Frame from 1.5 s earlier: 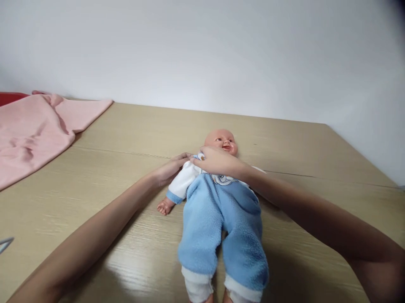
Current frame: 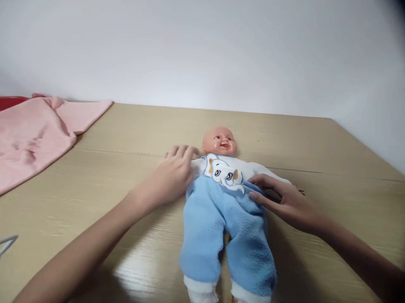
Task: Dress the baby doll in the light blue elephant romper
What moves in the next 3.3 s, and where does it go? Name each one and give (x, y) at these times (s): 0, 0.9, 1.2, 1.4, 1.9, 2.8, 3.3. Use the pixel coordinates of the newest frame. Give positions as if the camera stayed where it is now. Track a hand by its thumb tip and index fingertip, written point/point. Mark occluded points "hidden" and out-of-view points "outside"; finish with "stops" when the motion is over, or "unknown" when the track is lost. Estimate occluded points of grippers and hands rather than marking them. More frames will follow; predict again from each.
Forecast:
light blue elephant romper: (225, 215) (225, 221) (225, 220) (227, 221) (229, 221) (231, 223) (234, 223)
left hand: (195, 169)/(199, 161) (265, 185)/(258, 182) (269, 184)/(264, 181) (277, 188)/(272, 186) (277, 172)/(271, 172) (278, 183)/(271, 180) (270, 179)/(268, 170)
right hand: (248, 192)/(244, 185) (281, 194)/(281, 174) (292, 186)/(304, 167) (272, 173)/(285, 162) (271, 197)/(265, 193) (277, 188)/(277, 191) (286, 183)/(281, 188)

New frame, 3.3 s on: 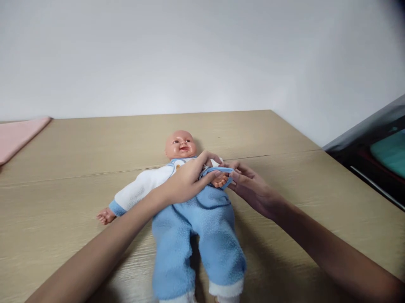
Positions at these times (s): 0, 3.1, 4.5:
light blue elephant romper: (195, 222) (200, 215) (201, 214)
left hand: (221, 171)/(220, 163) (193, 161)/(191, 156) (161, 201)/(160, 205)

